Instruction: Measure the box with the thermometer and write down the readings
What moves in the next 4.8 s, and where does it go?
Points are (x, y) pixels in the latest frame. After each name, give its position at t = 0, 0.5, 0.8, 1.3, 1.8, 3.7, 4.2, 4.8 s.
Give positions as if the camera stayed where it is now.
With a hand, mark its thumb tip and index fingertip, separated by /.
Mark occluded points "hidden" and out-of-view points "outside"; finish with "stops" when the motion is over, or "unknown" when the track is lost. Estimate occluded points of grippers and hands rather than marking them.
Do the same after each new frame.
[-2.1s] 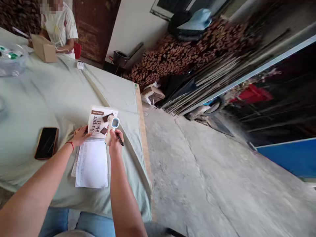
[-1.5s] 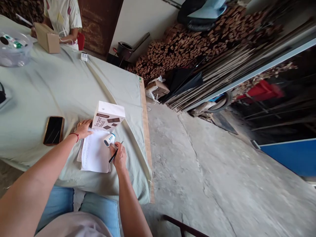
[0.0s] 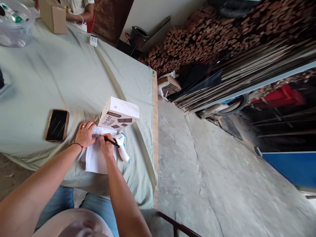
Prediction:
white and blue infrared thermometer: (122, 146) (122, 146) (122, 146) (122, 146) (122, 146) (123, 113) (123, 113) (123, 121)
black pen: (110, 141) (110, 141) (110, 141) (112, 141) (111, 141) (130, 129) (129, 127) (131, 137)
white Super Meal box: (118, 115) (118, 115) (118, 115) (118, 115) (118, 115) (115, 107) (116, 107) (117, 109)
left hand: (95, 135)/(97, 127) (95, 135)/(97, 126) (95, 135)/(97, 127) (95, 135)/(97, 126) (95, 135)/(97, 127) (101, 118)/(100, 113) (101, 118)/(99, 113) (100, 120)/(99, 112)
right hand: (102, 136)/(102, 138) (103, 136)/(103, 138) (103, 136)/(103, 138) (105, 136)/(104, 138) (104, 136)/(104, 138) (125, 116)/(125, 119) (124, 116)/(125, 120) (124, 126)/(127, 128)

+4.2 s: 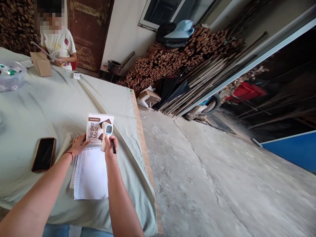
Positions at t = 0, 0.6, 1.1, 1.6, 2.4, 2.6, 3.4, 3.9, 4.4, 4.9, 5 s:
white and blue infrared thermometer: (107, 133) (109, 140) (106, 160) (112, 165) (112, 165) (112, 165) (112, 165) (112, 165) (112, 165) (109, 159) (109, 159)
black pen: (113, 146) (116, 155) (112, 177) (102, 161) (102, 161) (102, 162) (103, 161) (103, 161) (103, 162) (112, 173) (113, 172)
white Super Meal box: (99, 129) (101, 131) (102, 135) stops
left hand: (89, 140)/(88, 135) (89, 143)/(88, 134) (85, 153)/(87, 143) (84, 158)/(85, 149) (84, 158)/(86, 149) (84, 158)/(85, 149) (85, 158)/(86, 149) (85, 158)/(86, 149) (85, 158)/(86, 148) (85, 153)/(85, 142) (86, 151)/(85, 140)
right hand: (106, 137)/(110, 139) (108, 146)/(112, 147) (105, 164)/(105, 157) (93, 157)/(94, 158) (93, 159)/(92, 160) (93, 159)/(92, 160) (93, 159)/(93, 159) (93, 158)/(93, 159) (94, 157)/(94, 159) (107, 163)/(108, 161) (107, 163)/(109, 161)

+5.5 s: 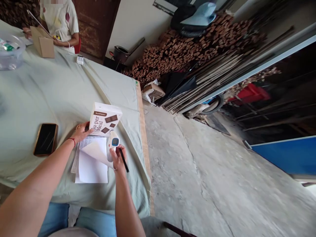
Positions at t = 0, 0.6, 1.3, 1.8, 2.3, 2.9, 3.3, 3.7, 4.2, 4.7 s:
white and blue infrared thermometer: (114, 145) (112, 123) (111, 122) (109, 146) (112, 153) stops
black pen: (123, 159) (119, 137) (120, 136) (117, 160) (106, 158) (100, 152) stops
left hand: (92, 128)/(91, 125) (92, 127)/(92, 126) (92, 127)/(91, 125) (93, 132)/(93, 127) (86, 146)/(88, 137) stops
right hand: (111, 148)/(115, 147) (110, 126)/(113, 128) (109, 125)/(114, 128) (107, 151)/(113, 151) (96, 150)/(96, 148) (92, 147)/(92, 149) (91, 147)/(92, 150) (92, 148)/(92, 149) stops

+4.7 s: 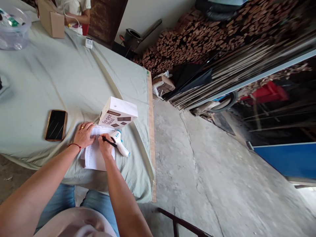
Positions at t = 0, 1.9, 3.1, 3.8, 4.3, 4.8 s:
white and blue infrared thermometer: (119, 143) (128, 125) (125, 117) (119, 143) stops
black pen: (109, 141) (136, 144) (132, 136) (115, 147) (109, 140) (109, 141)
right hand: (101, 137)/(100, 138) (126, 131)/(126, 130) (121, 124)/(123, 125) (108, 140)/(105, 138) (101, 136)/(100, 137) (101, 136)/(99, 137)

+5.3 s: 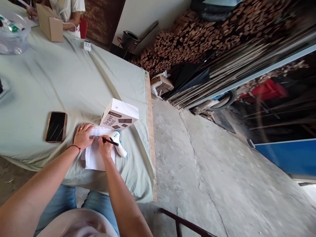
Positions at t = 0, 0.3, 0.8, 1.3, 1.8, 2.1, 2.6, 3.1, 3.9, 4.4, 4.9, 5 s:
white and blue infrared thermometer: (118, 144) (118, 144) (118, 144) (118, 144) (118, 144) (117, 139) (119, 138) (125, 118) (120, 133) (121, 143) stops
black pen: (109, 142) (110, 141) (110, 141) (110, 141) (110, 143) (118, 153) (125, 152) (126, 136) (122, 148) (116, 146) (108, 140) (107, 140)
white Super Meal box: (119, 115) (119, 115) (119, 115) (119, 115) (119, 115) (119, 115) (118, 112) (120, 104) (123, 109) (123, 116) stops
left hand: (93, 136)/(96, 128) (93, 136)/(95, 128) (92, 136)/(95, 129) (93, 136)/(96, 128) (92, 136)/(95, 128) (92, 129)/(93, 121) (102, 123)/(102, 114) (103, 115)/(102, 112) (104, 119)/(103, 113) (93, 133)/(93, 123) (92, 136)/(94, 127) (92, 136)/(94, 127)
right hand: (101, 136)/(100, 138) (101, 137)/(100, 138) (102, 136)/(100, 138) (102, 136)/(101, 138) (103, 137)/(101, 138) (117, 143)/(117, 142) (118, 142)/(120, 142) (122, 125)/(121, 128) (117, 141)/(122, 140) (108, 138)/(106, 136) (100, 137)/(101, 139) (99, 137)/(100, 139)

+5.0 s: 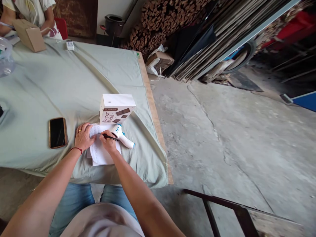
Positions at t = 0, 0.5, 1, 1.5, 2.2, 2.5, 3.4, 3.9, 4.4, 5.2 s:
white and blue infrared thermometer: (122, 136) (122, 136) (122, 136) (122, 136) (122, 136) (118, 133) (118, 122) (118, 121) (118, 126) (120, 138)
black pen: (109, 136) (109, 138) (110, 138) (110, 138) (111, 138) (127, 147) (130, 135) (130, 133) (131, 137) (111, 140)
right hand: (100, 135)/(102, 137) (101, 135)/(102, 137) (102, 135)/(103, 137) (103, 135)/(103, 137) (104, 133)/(104, 137) (121, 137)/(120, 136) (119, 127)/(120, 127) (119, 126)/(121, 126) (118, 131)/(121, 131) (102, 138)/(101, 137)

